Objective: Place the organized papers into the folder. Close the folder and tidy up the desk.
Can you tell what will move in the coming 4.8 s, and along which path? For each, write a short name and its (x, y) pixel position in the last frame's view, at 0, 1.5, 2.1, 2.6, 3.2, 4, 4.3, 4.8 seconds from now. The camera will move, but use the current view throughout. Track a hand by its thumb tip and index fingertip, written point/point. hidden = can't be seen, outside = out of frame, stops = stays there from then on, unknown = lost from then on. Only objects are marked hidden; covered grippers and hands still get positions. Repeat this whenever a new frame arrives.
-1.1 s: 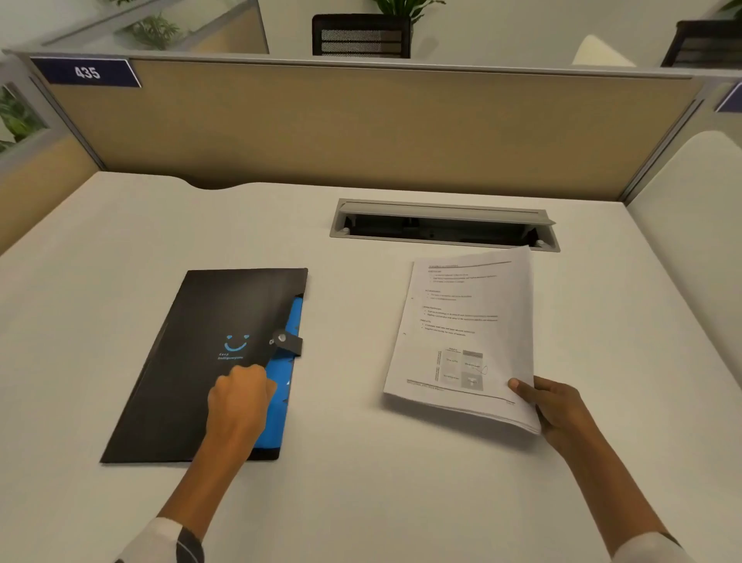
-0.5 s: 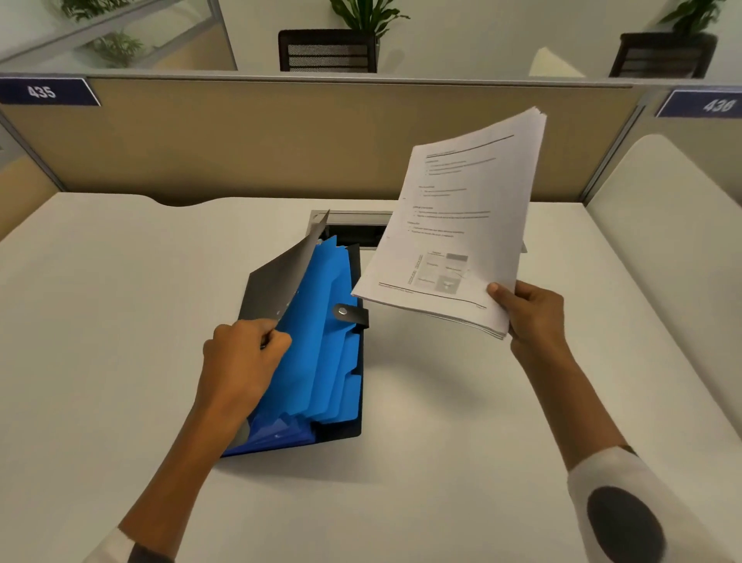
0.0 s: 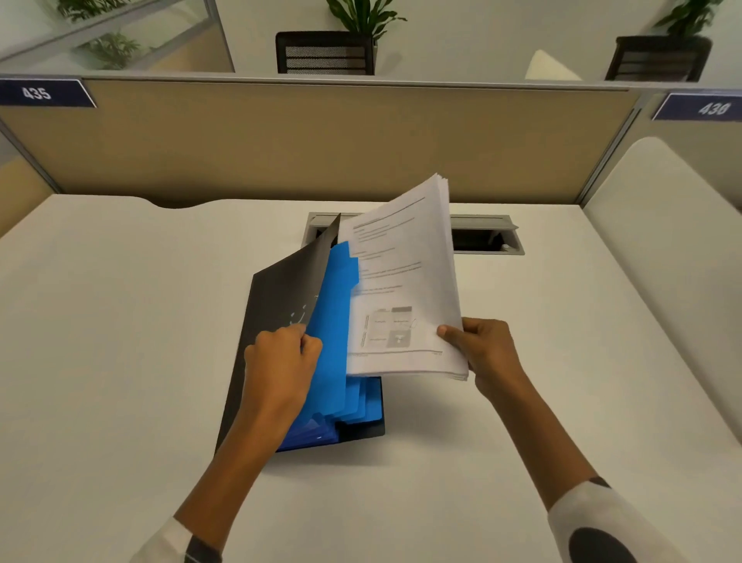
black and blue expanding folder: (299, 342) (357, 364) (363, 368) (363, 369) (364, 367) (279, 353) (235, 312) (230, 266)
left hand: (302, 330)/(299, 358) (408, 398)/(402, 373) (413, 398)/(407, 392) (379, 419)/(364, 370) (379, 421)/(364, 370) (294, 442)/(280, 403) (238, 382)/(227, 347) (213, 324)/(225, 292)
right hand: (440, 332)/(440, 328) (419, 369)/(426, 333) (434, 376)/(431, 350) (439, 409)/(435, 371) (427, 374)/(425, 338) (332, 432)/(328, 394) (329, 416)/(322, 383) (278, 331)/(272, 297)

